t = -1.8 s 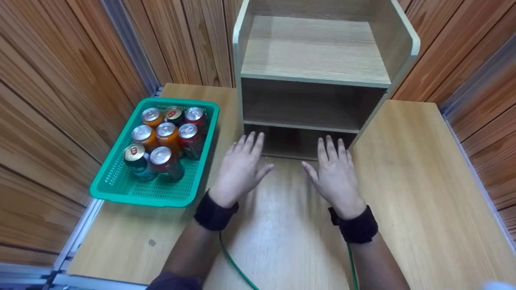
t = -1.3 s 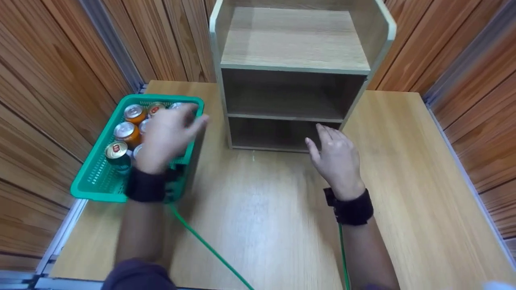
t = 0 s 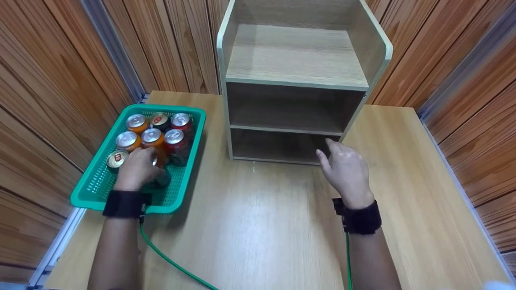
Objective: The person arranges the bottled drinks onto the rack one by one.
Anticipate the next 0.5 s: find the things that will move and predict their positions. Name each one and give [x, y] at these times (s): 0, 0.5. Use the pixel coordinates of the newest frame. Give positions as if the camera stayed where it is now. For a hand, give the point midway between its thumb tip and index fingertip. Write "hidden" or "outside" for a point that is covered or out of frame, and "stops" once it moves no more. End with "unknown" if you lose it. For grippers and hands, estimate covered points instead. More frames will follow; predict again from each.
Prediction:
red drink can: [158, 169] [156, 146]
left hand: [168, 165] [165, 139]

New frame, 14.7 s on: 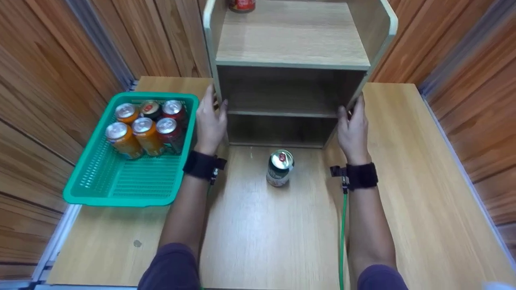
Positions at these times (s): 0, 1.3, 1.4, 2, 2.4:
green and white drink can: [280, 168] [277, 169] [276, 169] [284, 131] hidden
right hand: [353, 98] [278, 168] [277, 168] [283, 132] unknown

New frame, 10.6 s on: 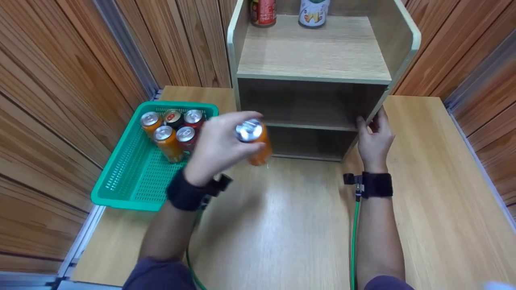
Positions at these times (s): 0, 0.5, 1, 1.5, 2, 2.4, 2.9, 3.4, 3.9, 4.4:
orange drink can: [255, 143] [296, 164] [302, 174] [305, 181] [304, 183] [300, 180] [300, 180] [300, 180] [300, 180] [295, 182]
left hand: [267, 130] [309, 155] [314, 167] [316, 175] [317, 177] [293, 128] [243, 98] stops
right hand: [371, 109] [370, 111] [370, 111] [370, 111] [371, 111] [371, 111] [371, 111] [378, 118] [303, 170] [298, 177]

